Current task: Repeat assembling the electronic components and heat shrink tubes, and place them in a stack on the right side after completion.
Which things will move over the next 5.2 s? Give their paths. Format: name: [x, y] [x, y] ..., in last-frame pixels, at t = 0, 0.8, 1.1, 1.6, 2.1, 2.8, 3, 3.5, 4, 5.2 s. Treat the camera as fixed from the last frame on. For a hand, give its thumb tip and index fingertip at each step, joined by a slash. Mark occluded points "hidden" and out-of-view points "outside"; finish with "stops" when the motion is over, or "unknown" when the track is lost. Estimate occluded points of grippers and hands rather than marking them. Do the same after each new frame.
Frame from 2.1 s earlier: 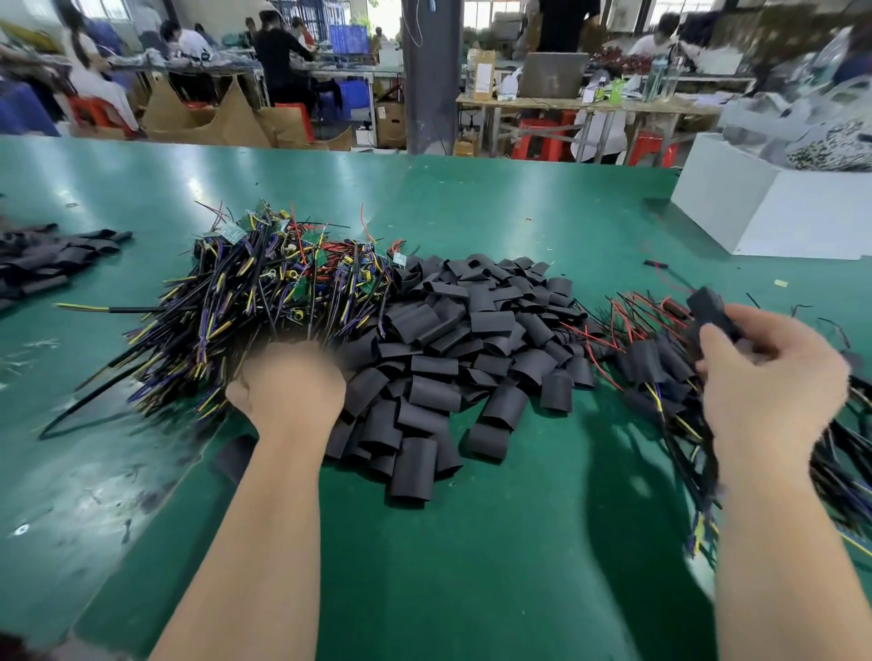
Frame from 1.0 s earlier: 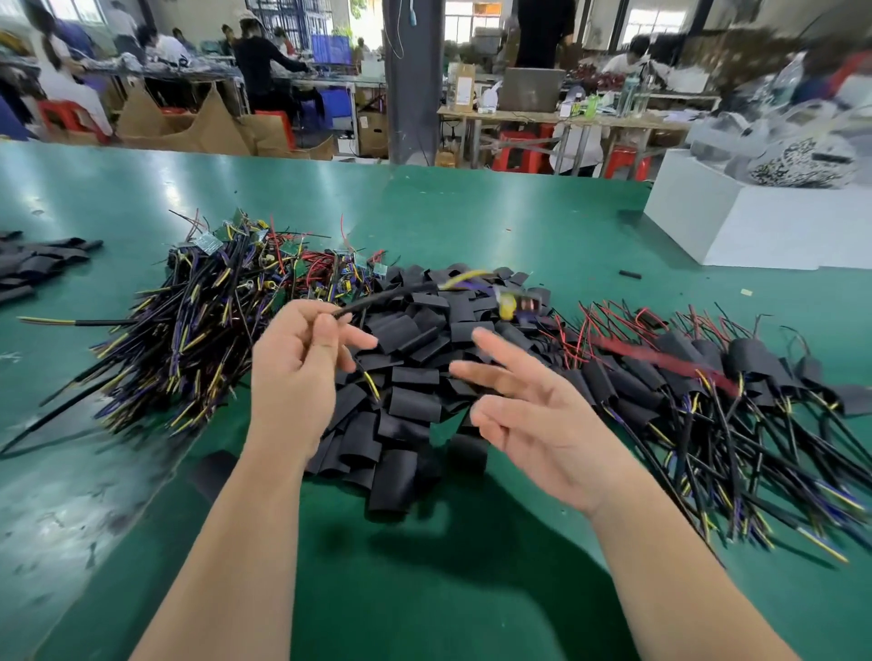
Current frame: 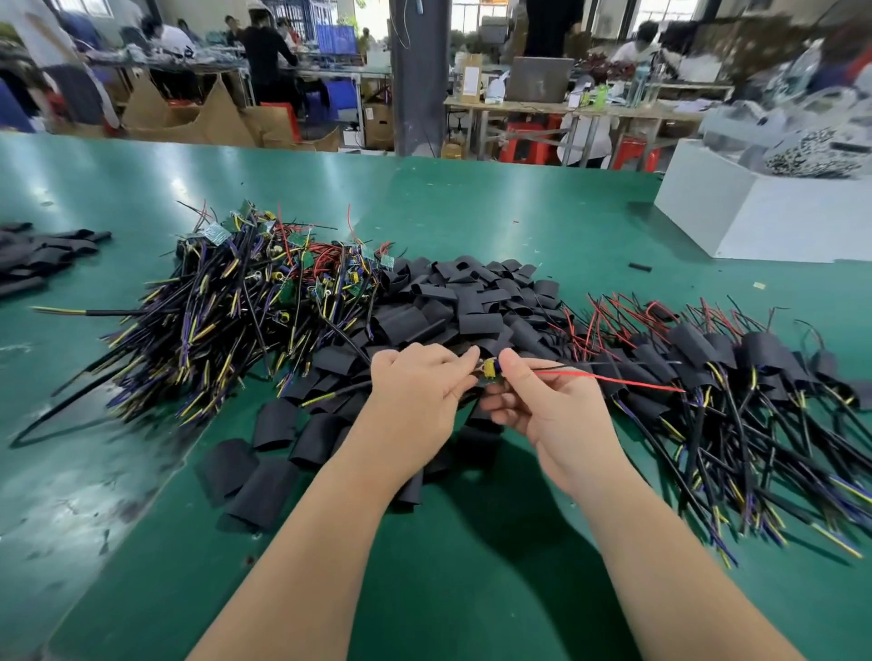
small circuit board with wires: [493, 368] [457, 351] [442, 345] [440, 338] [429, 333] [482, 355] [489, 359] [497, 365] [498, 364] hidden
black heat shrink tube: hidden [497, 389] [538, 365] [633, 322] [628, 326] [532, 350] [536, 351] [540, 352] [516, 362] [652, 358]
left hand: [462, 377]/[476, 351] [407, 363]/[431, 363] [396, 358]/[420, 355] [402, 349]/[424, 344] [390, 349]/[413, 354] [436, 380]/[455, 381] [436, 369]/[459, 381] [435, 370]/[469, 375] [433, 385]/[468, 365] [359, 355]/[330, 338]
right hand: [498, 359]/[487, 370] [487, 408]/[493, 377] [494, 380]/[511, 348] [655, 310]/[625, 300] [648, 316]/[609, 287] [526, 350]/[523, 336] [531, 348]/[526, 342] [532, 346]/[526, 348] [511, 371]/[511, 347] [636, 355]/[625, 326]

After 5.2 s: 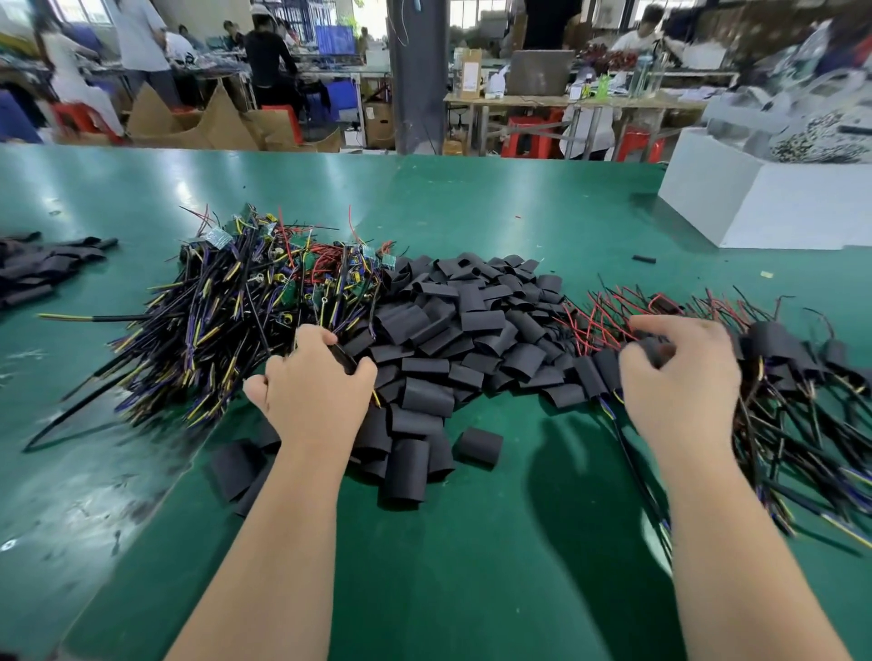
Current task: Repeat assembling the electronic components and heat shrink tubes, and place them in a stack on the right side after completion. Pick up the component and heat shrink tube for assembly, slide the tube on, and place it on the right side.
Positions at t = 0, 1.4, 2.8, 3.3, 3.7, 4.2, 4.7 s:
black heat shrink tube: [655, 350] [641, 365] stops
small circuit board with wires: hidden [517, 379] [444, 337] stops
black heat shrink tube: hidden hidden hidden hidden [563, 352] [555, 390] [646, 322]
left hand: [361, 354]/[332, 338] [491, 382]/[498, 364] [411, 345]/[423, 350] stops
right hand: [638, 348]/[628, 319] [519, 329]/[527, 381] [536, 379]/[530, 359] [518, 383]/[495, 381] [559, 340]/[586, 334] [532, 409]/[538, 351] [679, 307]/[629, 306]

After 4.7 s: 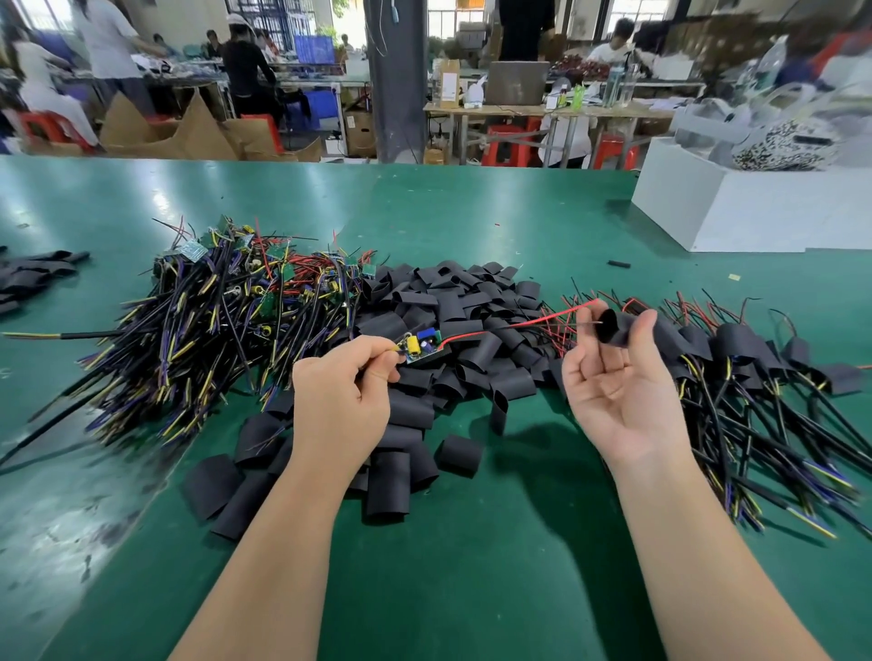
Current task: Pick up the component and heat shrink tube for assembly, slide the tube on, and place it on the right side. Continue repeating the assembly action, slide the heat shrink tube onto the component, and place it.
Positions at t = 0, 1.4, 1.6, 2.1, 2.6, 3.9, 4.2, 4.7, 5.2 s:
small circuit board with wires: [420, 345] [467, 377] [469, 372] hidden hidden hidden hidden hidden hidden
black heat shrink tube: [616, 327] [485, 372] [480, 370] [654, 285] [644, 344] stops
small circuit board with wires: hidden hidden hidden hidden hidden [348, 324] [388, 351] [394, 330] [371, 320]
left hand: [386, 351]/[399, 353] [440, 387]/[452, 392] [445, 376]/[453, 373] [342, 329]/[339, 320] [308, 365]/[296, 351] [405, 386]/[423, 394] [460, 465]/[446, 485] [386, 338]/[403, 353] [375, 341]/[391, 345]
right hand: [647, 312]/[601, 312] [467, 369]/[464, 361] [462, 369]/[456, 357] [655, 305]/[686, 309] [566, 371]/[552, 358] [496, 354]/[466, 375] [433, 427]/[424, 395] [428, 440]/[410, 389] [453, 401]/[439, 393]

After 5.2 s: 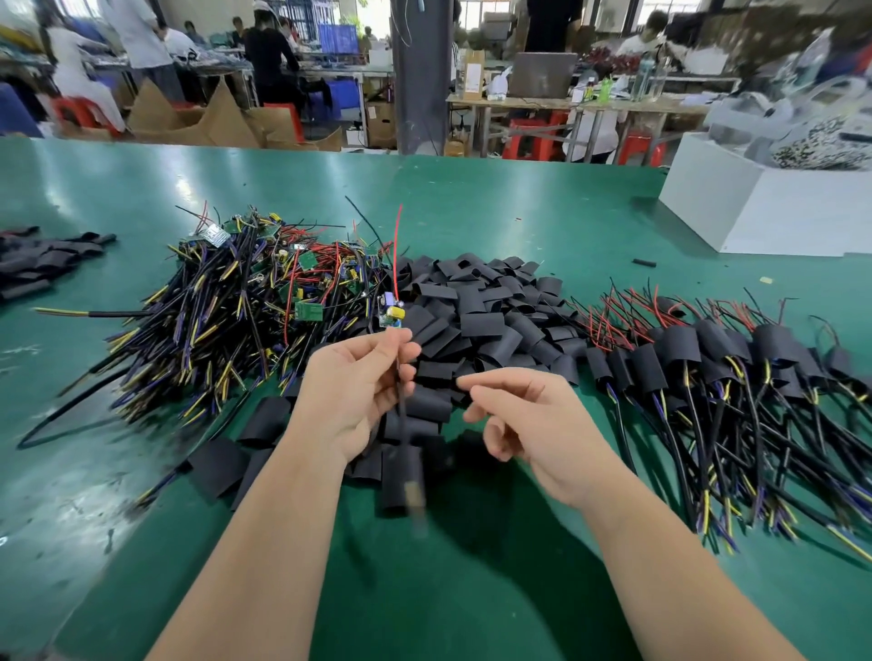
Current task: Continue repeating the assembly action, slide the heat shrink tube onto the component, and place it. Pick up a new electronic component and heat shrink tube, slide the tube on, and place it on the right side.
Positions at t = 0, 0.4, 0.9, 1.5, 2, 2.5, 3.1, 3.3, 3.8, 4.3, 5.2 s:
small circuit board with wires: [392, 311] [375, 326] [399, 337] [406, 336] [409, 338] [410, 339] [427, 352] [429, 358] [417, 350] [443, 360] [489, 384]
black heat shrink tube: hidden hidden hidden [504, 389] [491, 429] [501, 426] [618, 317] [611, 313] [603, 325] [565, 333] [526, 355]
left hand: [395, 332]/[412, 336] [372, 345]/[388, 351] [368, 353]/[386, 361] [373, 347]/[392, 361] [376, 347]/[394, 361] [376, 351]/[393, 361] [395, 354]/[410, 378] [400, 357]/[414, 378] [389, 358]/[407, 382] [416, 368]/[433, 386] [476, 393]/[494, 409]
right hand: [472, 396]/[458, 387] [415, 461]/[396, 414] [407, 455]/[397, 427] [501, 405]/[491, 375] [468, 439]/[491, 437] [476, 436]/[503, 428] [640, 316]/[627, 310] [634, 312]/[616, 307] [639, 322]/[599, 285] [582, 334]/[574, 306] [532, 375]/[537, 332]

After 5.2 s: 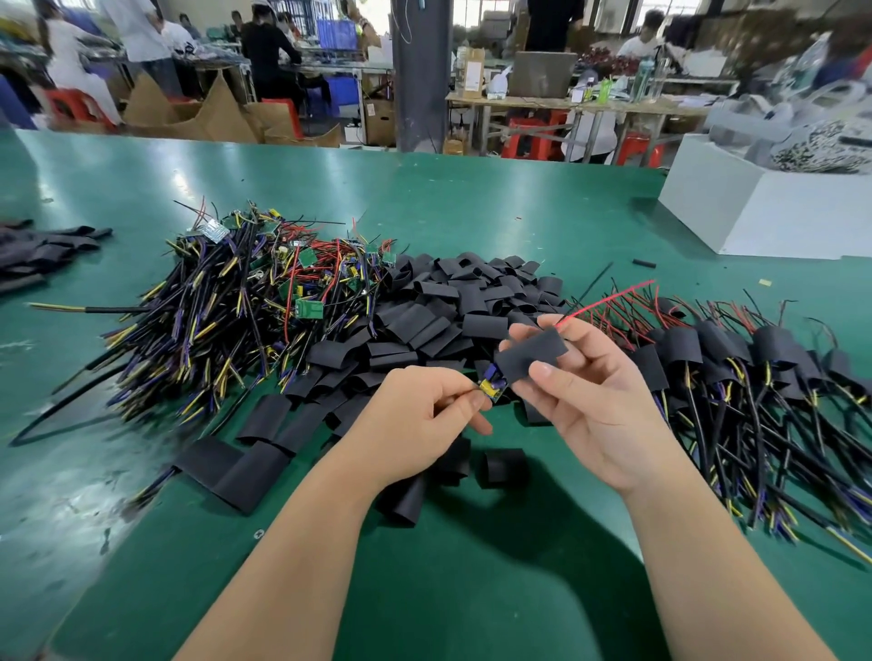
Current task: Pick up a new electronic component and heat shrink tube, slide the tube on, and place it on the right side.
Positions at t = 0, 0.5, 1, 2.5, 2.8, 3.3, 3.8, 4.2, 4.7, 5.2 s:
small circuit board with wires: [492, 383] [487, 403] [483, 390] [493, 376] [496, 364] [508, 367] [507, 365] [508, 368] hidden hidden
black heat shrink tube: [530, 354] [506, 385] [507, 375] [512, 360] [526, 347] [547, 353] [545, 354] [523, 364] [631, 298] [671, 352]
left hand: [479, 392]/[497, 409] [471, 410]/[484, 420] [469, 389]/[477, 392] [476, 384]/[485, 369] [478, 374]/[480, 355] [494, 380]/[505, 358] [493, 380]/[502, 360] [484, 380]/[491, 371] [393, 319]/[398, 322] [373, 346]/[347, 321]
right hand: [536, 375]/[541, 331] [507, 407]/[496, 336] [501, 395]/[505, 326] [518, 362]/[511, 359] [525, 359]/[526, 335] [552, 357]/[556, 323] [546, 347]/[542, 344] [513, 366]/[514, 345] [628, 316]/[624, 316] [649, 354]/[660, 317]

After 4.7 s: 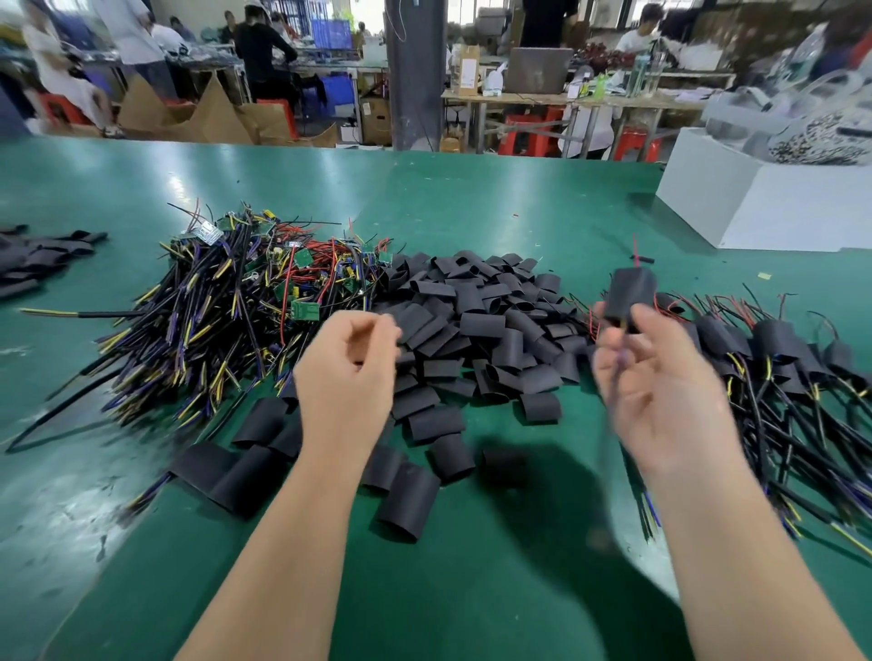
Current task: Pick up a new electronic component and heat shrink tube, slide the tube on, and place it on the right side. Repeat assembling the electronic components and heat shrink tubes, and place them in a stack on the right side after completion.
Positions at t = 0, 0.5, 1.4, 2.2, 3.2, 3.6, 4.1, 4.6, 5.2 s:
black heat shrink tube: [629, 294] [671, 348] hidden [666, 351] stops
small circuit board with wires: hidden hidden [292, 342] [463, 355] [487, 366] [428, 338] [435, 351] [417, 333] [425, 342]
black heat shrink tube: hidden hidden hidden hidden hidden [432, 420] [463, 424] [563, 371] [611, 330]
left hand: [389, 319]/[394, 323] [369, 346]/[343, 322] [336, 354]/[319, 343] [441, 367]/[480, 292] [460, 372]/[469, 359] [391, 339]/[403, 348] [396, 343]/[411, 354] [381, 334]/[396, 343] [388, 338]/[404, 346]
right hand: [627, 312]/[623, 312] [649, 351]/[659, 312] [586, 364]/[582, 328] [464, 390]/[466, 348] [502, 361]/[510, 348] [451, 425]/[440, 406] [451, 425]/[447, 411] [561, 335]/[556, 339] [650, 304]/[608, 310]

